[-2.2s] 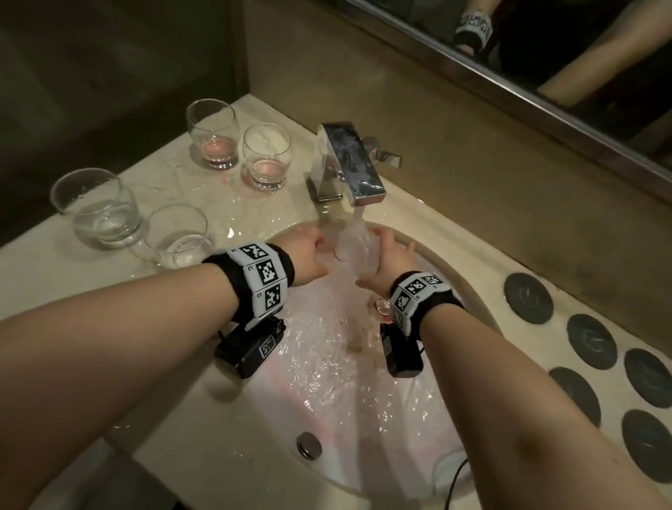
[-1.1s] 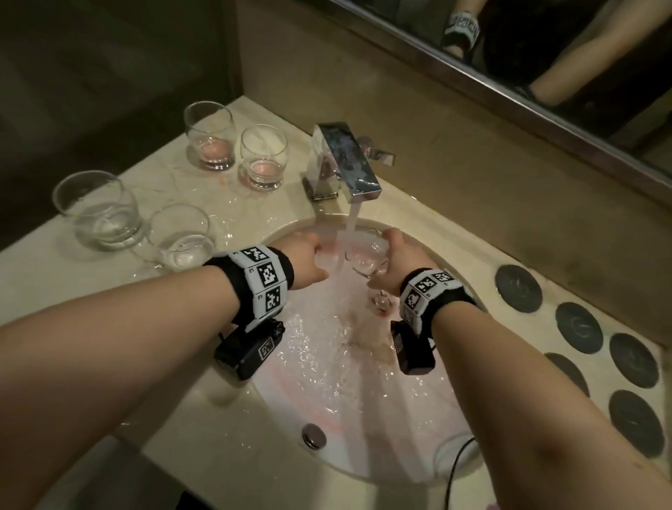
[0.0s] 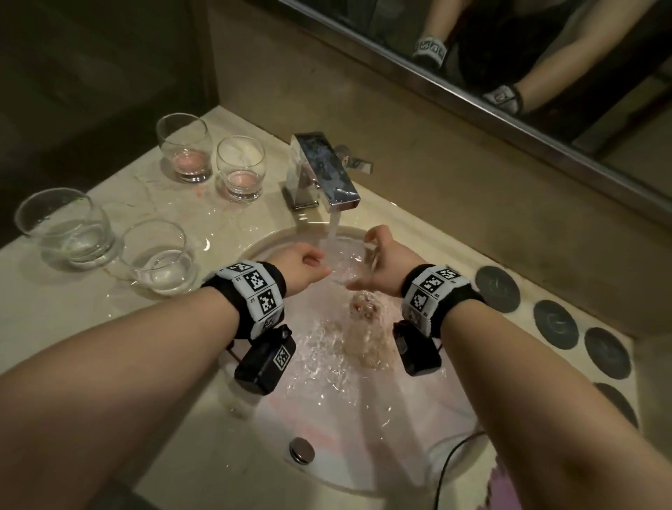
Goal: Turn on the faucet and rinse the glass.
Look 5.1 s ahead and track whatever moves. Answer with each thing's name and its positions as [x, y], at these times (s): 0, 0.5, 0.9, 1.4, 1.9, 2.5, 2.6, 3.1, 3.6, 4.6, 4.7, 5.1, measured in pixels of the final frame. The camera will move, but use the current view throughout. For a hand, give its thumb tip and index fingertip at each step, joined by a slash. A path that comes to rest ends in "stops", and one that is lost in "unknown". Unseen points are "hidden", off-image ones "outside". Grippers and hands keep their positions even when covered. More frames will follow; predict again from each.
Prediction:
clear drinking glass: [346, 260] [328, 245] [331, 249] [327, 249] [330, 247] [322, 243] [322, 243] [321, 241] [332, 243] [338, 253] [345, 260] [365, 282]
left hand: [332, 266]/[323, 255] [320, 249]/[317, 246] [322, 242]/[325, 241] [325, 244]/[327, 237] [329, 249]/[338, 238] [311, 271]/[305, 263] [311, 271]/[304, 262] [315, 263]/[321, 257] [318, 244]/[322, 243] [335, 261]/[337, 261] [336, 265]/[338, 264] [347, 294]/[348, 294]
right hand: [344, 286]/[363, 243] [333, 248]/[339, 234] [324, 246]/[331, 232] [336, 229]/[340, 235] [348, 221]/[328, 249] [314, 259]/[340, 221] [314, 259]/[341, 220] [327, 227]/[340, 239] [332, 260]/[344, 231] [325, 288]/[348, 246] [332, 294]/[352, 250] [367, 312]/[376, 251]

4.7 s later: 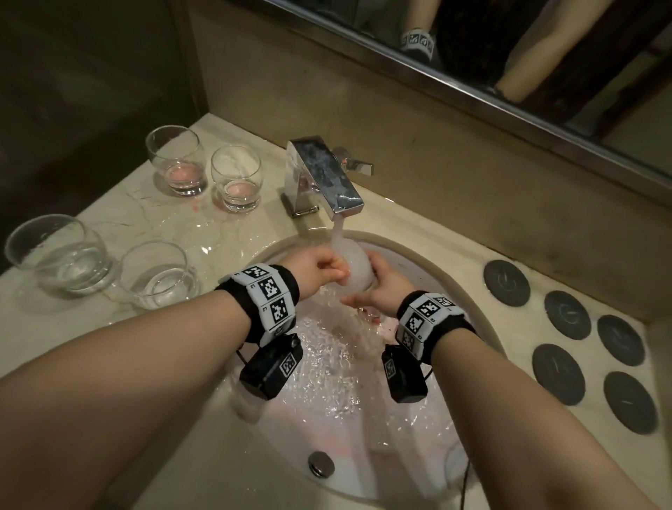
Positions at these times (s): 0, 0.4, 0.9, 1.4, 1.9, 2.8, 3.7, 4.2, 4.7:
clear drinking glass: [352, 266] [374, 290] [377, 310] [232, 359] outside outside hidden hidden outside
clear drinking glass: [237, 179] [237, 179] [237, 179] [237, 179] [237, 179] [237, 179] [237, 179] [251, 188] [271, 201]
left hand: [343, 272]/[345, 271] [358, 303]/[358, 302] [360, 327]/[363, 335] [231, 353]/[225, 373] outside outside/[10, 295] unknown
right hand: [341, 302]/[357, 254] [379, 319]/[384, 255] [406, 310]/[354, 257] [256, 383]/[271, 271] [175, 299]/[211, 234] [180, 260]/[213, 220] [270, 250]/[267, 239] [298, 278]/[292, 273] [256, 265]/[297, 214]

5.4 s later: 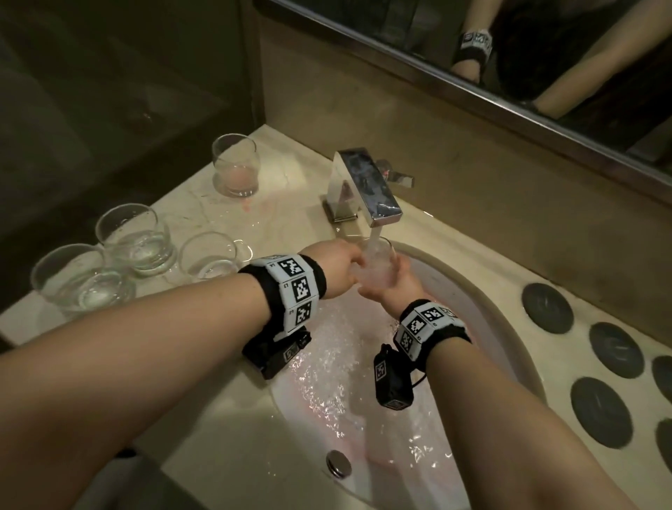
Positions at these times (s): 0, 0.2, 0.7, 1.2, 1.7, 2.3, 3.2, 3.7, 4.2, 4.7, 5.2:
clear drinking glass: [375, 263] [377, 262] [377, 263] [380, 274] [377, 265] [377, 261] [378, 255] [379, 257] [392, 274] [382, 254] [378, 255]
left hand: [360, 273]/[366, 260] [363, 275]/[366, 260] [363, 276]/[367, 263] [354, 287]/[357, 273] [350, 281]/[348, 259] [350, 280]/[349, 259] [344, 272]/[343, 251] [345, 273]/[344, 249] [358, 274]/[356, 251] [367, 266]/[362, 259] [369, 261]/[368, 264]
right hand: [360, 288]/[385, 256] [363, 287]/[390, 253] [372, 289]/[391, 249] [406, 296]/[403, 257] [375, 290]/[397, 253] [378, 288]/[395, 246] [374, 280]/[394, 250] [379, 284]/[396, 247] [410, 298]/[419, 256] [371, 279]/[386, 242] [392, 225]/[376, 250]

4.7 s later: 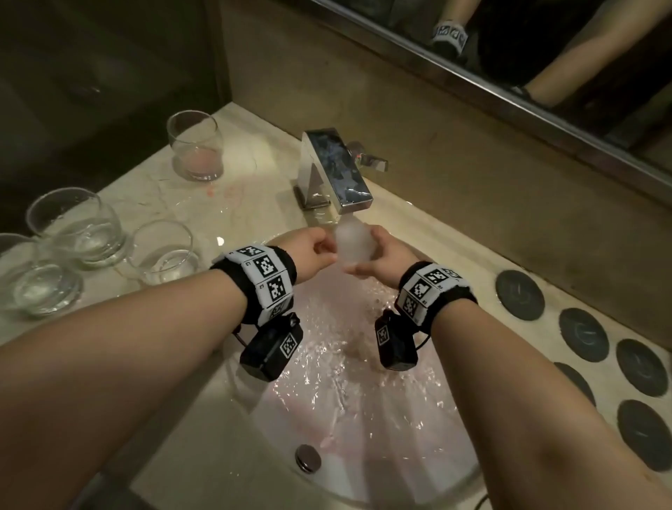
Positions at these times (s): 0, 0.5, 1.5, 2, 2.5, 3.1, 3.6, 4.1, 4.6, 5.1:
clear drinking glass: [354, 242] [350, 243] [342, 243] [348, 244] [348, 245] [335, 243] [335, 240] [353, 248] [345, 245] [351, 250]
left hand: [337, 254]/[334, 248] [340, 250]/[339, 253] [341, 251]/[342, 245] [343, 246]/[343, 246] [342, 243]/[343, 242] [325, 266]/[309, 255] [331, 262]/[330, 248] [352, 261]/[348, 263] [343, 263]/[348, 262] [348, 274]/[354, 272]
right hand: [342, 269]/[360, 229] [365, 212]/[349, 238] [357, 216]/[344, 239] [353, 236]/[353, 231] [348, 241]/[356, 232] [329, 262]/[350, 216] [339, 229]/[355, 235] [342, 274]/[362, 228] [329, 274]/[358, 229] [338, 282]/[367, 233]

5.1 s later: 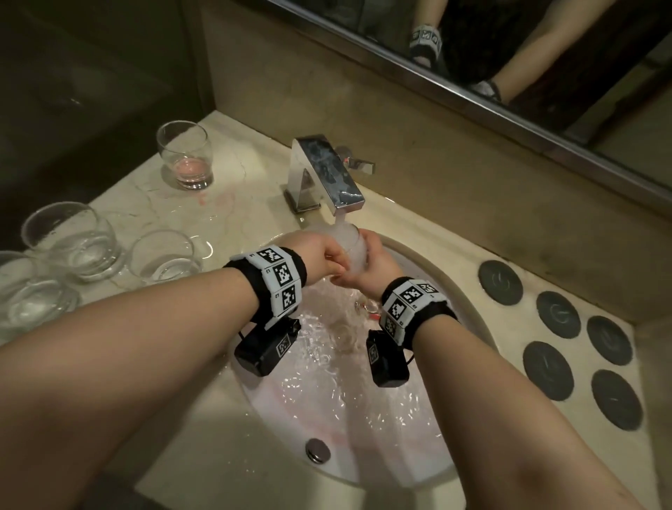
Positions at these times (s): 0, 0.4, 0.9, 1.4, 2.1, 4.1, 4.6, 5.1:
clear drinking glass: [345, 249] [360, 268] [370, 266] [304, 276] [99, 335] [97, 322] [97, 322] hidden
clear drinking glass: [186, 156] [186, 156] [186, 156] [186, 156] [186, 156] hidden [215, 131] [315, 256]
left hand: [344, 272]/[350, 270] [339, 282]/[338, 274] [343, 307]/[333, 286] [297, 340]/[295, 332] [52, 371]/[72, 369] unknown
right hand: [335, 280]/[358, 233] [346, 302]/[368, 245] [398, 294]/[358, 236] [282, 347]/[298, 252] [133, 327]/[157, 260] [249, 196]/[259, 182] [226, 200]/[253, 153] [290, 286]/[324, 237]

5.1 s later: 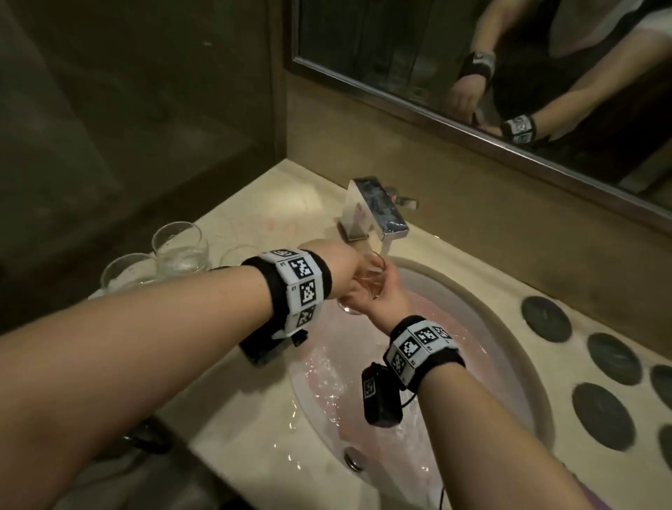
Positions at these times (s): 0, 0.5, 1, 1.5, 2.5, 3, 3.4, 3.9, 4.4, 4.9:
clear drinking glass: [361, 279] [382, 269] [391, 269] [404, 277] [396, 265] [402, 283] [393, 274] [386, 263] [399, 281] [388, 265]
left hand: [356, 276]/[357, 269] [359, 278]/[352, 251] [366, 285]/[360, 257] [380, 279]/[373, 255] [370, 281]/[364, 254] [378, 281]/[373, 258] [374, 280]/[367, 257] [373, 275]/[367, 252] [380, 282]/[376, 268] [370, 261]/[374, 265]
right hand: [340, 299]/[371, 260] [361, 285]/[395, 252] [378, 289]/[402, 248] [432, 292]/[417, 249] [388, 291]/[408, 248] [425, 302]/[408, 256] [402, 297]/[404, 253] [376, 292]/[392, 243] [409, 304]/[406, 258] [383, 276]/[398, 255]

